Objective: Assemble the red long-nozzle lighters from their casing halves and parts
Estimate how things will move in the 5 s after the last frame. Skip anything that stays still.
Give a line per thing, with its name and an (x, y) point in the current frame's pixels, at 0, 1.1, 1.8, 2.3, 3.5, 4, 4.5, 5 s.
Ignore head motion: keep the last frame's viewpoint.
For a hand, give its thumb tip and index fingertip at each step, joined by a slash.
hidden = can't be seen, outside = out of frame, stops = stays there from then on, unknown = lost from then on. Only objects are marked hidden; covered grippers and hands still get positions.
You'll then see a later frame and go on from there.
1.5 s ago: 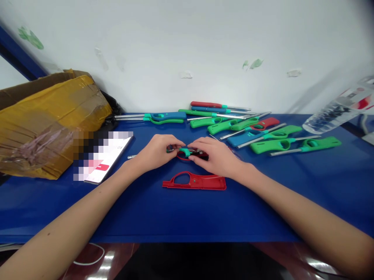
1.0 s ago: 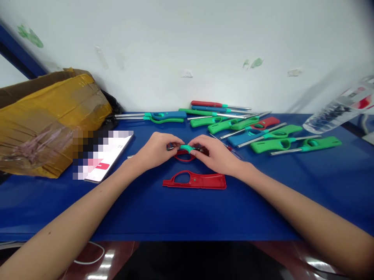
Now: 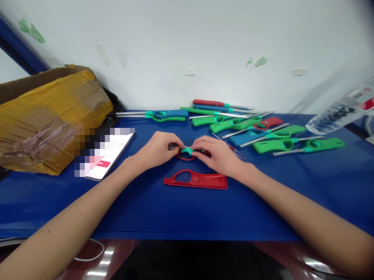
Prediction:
left hand: (177, 147)/(184, 149) (182, 153)/(185, 151) (182, 152)/(187, 154) (187, 156)/(191, 153) (192, 162)/(192, 158) (185, 158)/(191, 154) (185, 154)/(190, 153) (182, 150)/(186, 149)
right hand: (193, 154)/(190, 153) (194, 156)/(191, 155) (196, 156)/(190, 157) (201, 156)/(189, 155) (202, 152)/(199, 153) (203, 153)/(199, 155) (198, 154)/(192, 151) (196, 156)/(189, 155)

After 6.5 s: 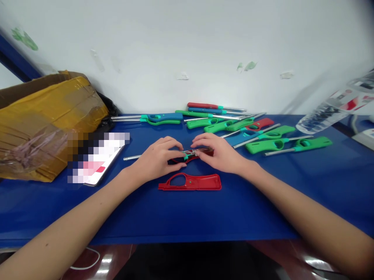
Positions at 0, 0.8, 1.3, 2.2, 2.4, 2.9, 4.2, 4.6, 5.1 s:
right hand: (198, 152)/(191, 150) (197, 157)/(196, 158) (196, 156)/(194, 157) (197, 157)/(193, 159) (196, 151)/(190, 151) (191, 150)/(187, 153) (189, 160)/(186, 155) stops

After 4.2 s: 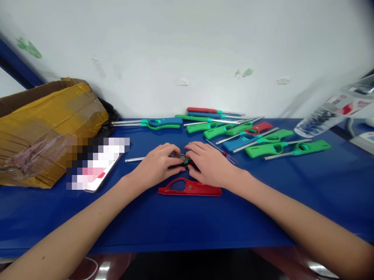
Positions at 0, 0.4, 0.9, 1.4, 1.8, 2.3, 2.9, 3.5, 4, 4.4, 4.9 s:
right hand: (189, 165)/(186, 159) (190, 165)/(186, 160) (187, 165)/(185, 159) (187, 163)/(186, 161) (186, 163)/(186, 161) (186, 162)/(187, 161) (187, 162)/(184, 160) (186, 162)/(186, 160) (187, 163)/(186, 160) (198, 152)/(193, 150) (194, 161)/(188, 159)

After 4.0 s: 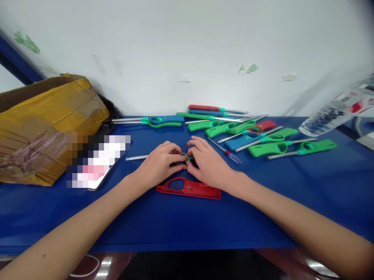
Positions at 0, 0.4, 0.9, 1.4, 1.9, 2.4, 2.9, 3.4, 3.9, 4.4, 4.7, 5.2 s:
left hand: (185, 165)/(187, 161) (186, 166)/(188, 159) (185, 166)/(189, 159) (176, 158)/(175, 150) (169, 159)/(174, 152) (169, 159)/(172, 157) (166, 160)/(170, 159) (162, 160)/(170, 160) (166, 160)/(171, 157) (177, 161)/(180, 157) (176, 161)/(179, 157) (179, 162)/(181, 152)
right hand: (188, 162)/(188, 159) (199, 151)/(194, 149) (196, 160)/(190, 158) (192, 163)/(187, 157) (190, 163)/(181, 160) (190, 163)/(181, 161) (190, 164)/(180, 162) (190, 164)/(182, 162) (190, 164)/(181, 161) (191, 162)/(183, 160) (191, 163)/(184, 161) (194, 162)/(184, 157)

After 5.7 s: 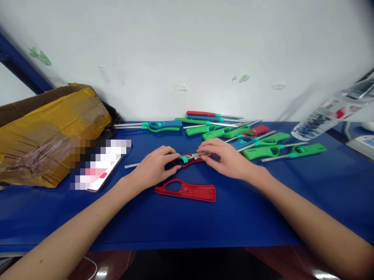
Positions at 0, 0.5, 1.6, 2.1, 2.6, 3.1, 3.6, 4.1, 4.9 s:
right hand: (203, 157)/(195, 155) (198, 158)/(197, 161) (197, 160)/(194, 162) (199, 161)/(192, 164) (200, 162)/(191, 162) (196, 163)/(190, 159) (197, 164)/(191, 163) (197, 163)/(190, 165) (195, 166)/(189, 165)

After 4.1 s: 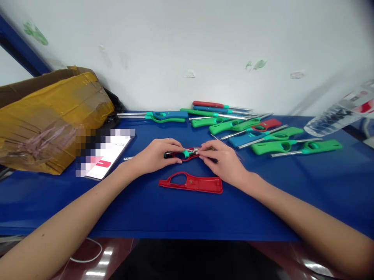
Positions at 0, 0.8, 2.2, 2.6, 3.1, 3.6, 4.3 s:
right hand: (202, 155)/(196, 157) (201, 159)/(195, 157) (201, 160)/(193, 156) (201, 160)/(192, 158) (202, 159)/(194, 154) (202, 157)/(195, 148) (201, 157)/(195, 147)

